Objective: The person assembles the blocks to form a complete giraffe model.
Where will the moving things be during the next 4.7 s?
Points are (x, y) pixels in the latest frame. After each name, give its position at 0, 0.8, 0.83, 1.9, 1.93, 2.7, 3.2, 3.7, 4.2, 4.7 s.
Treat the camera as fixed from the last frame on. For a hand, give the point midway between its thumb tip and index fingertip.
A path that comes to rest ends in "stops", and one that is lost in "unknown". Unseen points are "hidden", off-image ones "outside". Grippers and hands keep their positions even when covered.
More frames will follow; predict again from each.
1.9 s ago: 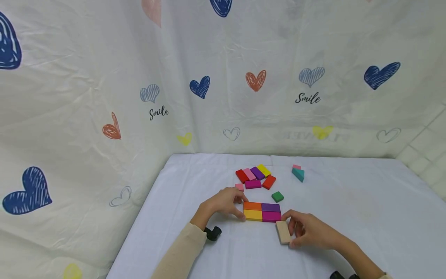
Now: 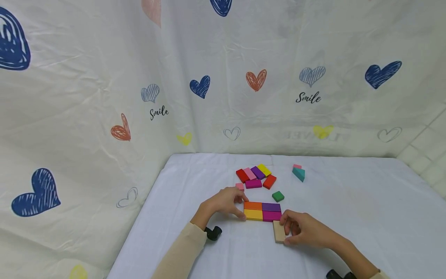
right hand: (288, 235) (285, 222) (285, 221) (282, 216) stops

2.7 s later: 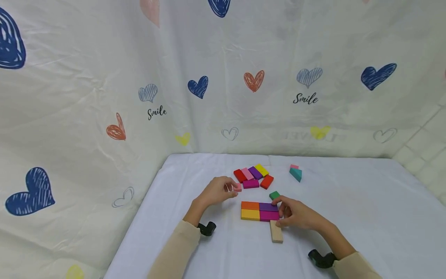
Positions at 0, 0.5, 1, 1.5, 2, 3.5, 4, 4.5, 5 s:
red rectangular block: (240, 176) (240, 176) (240, 176) (240, 175) (236, 174) (230, 210) (232, 218) (234, 225) (237, 230)
left hand: (244, 192) (239, 175) (244, 176) (244, 177) (241, 176) (235, 211) (237, 220) (240, 226) (242, 231)

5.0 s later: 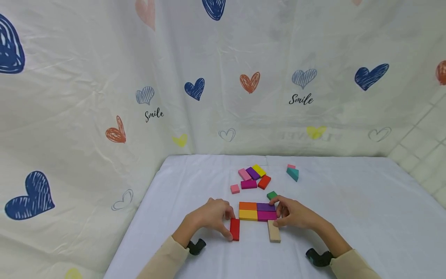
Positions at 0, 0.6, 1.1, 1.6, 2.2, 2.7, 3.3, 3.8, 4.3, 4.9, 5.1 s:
red rectangular block: (235, 229) (236, 230) (238, 230) (241, 230) stops
left hand: (240, 230) (237, 229) (239, 231) (243, 232) (244, 231) (250, 227) (252, 227) (253, 233) (253, 233) (251, 223) (249, 214)

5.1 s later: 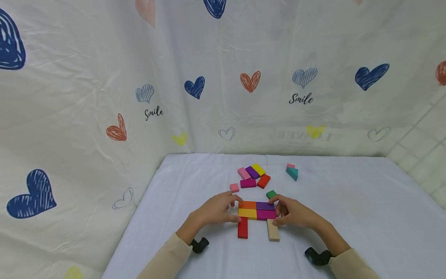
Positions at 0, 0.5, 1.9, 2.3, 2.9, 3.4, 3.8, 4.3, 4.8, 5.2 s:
green square block: (271, 195) (271, 195) (272, 196) (273, 196) (275, 197) (277, 196) (281, 199) (284, 213) (283, 231) (282, 240)
right hand: (276, 214) (276, 214) (280, 196) (282, 198) (283, 198) (285, 199) (289, 202) (292, 216) (292, 232) (291, 242)

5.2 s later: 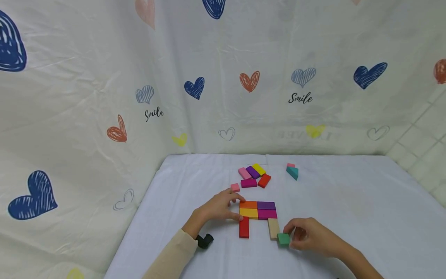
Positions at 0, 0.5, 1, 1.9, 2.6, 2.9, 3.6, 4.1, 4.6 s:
left hand: (250, 212) (250, 212) (250, 211) (250, 211) (251, 212) (251, 212) (250, 211) (250, 210) (238, 190)
right hand: (292, 241) (291, 246) (292, 246) (289, 246) (289, 246) (289, 243) (273, 209) stops

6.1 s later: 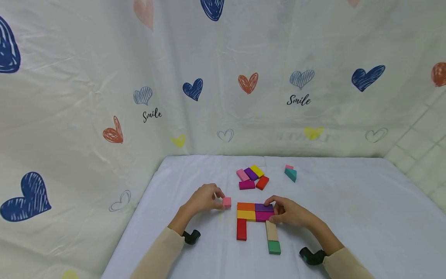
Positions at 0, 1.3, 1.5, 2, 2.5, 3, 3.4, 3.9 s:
pink square block: (227, 202) (234, 238) (236, 242) (236, 245) (238, 245) (239, 244) stops
left hand: (231, 204) (238, 240) (240, 244) stops

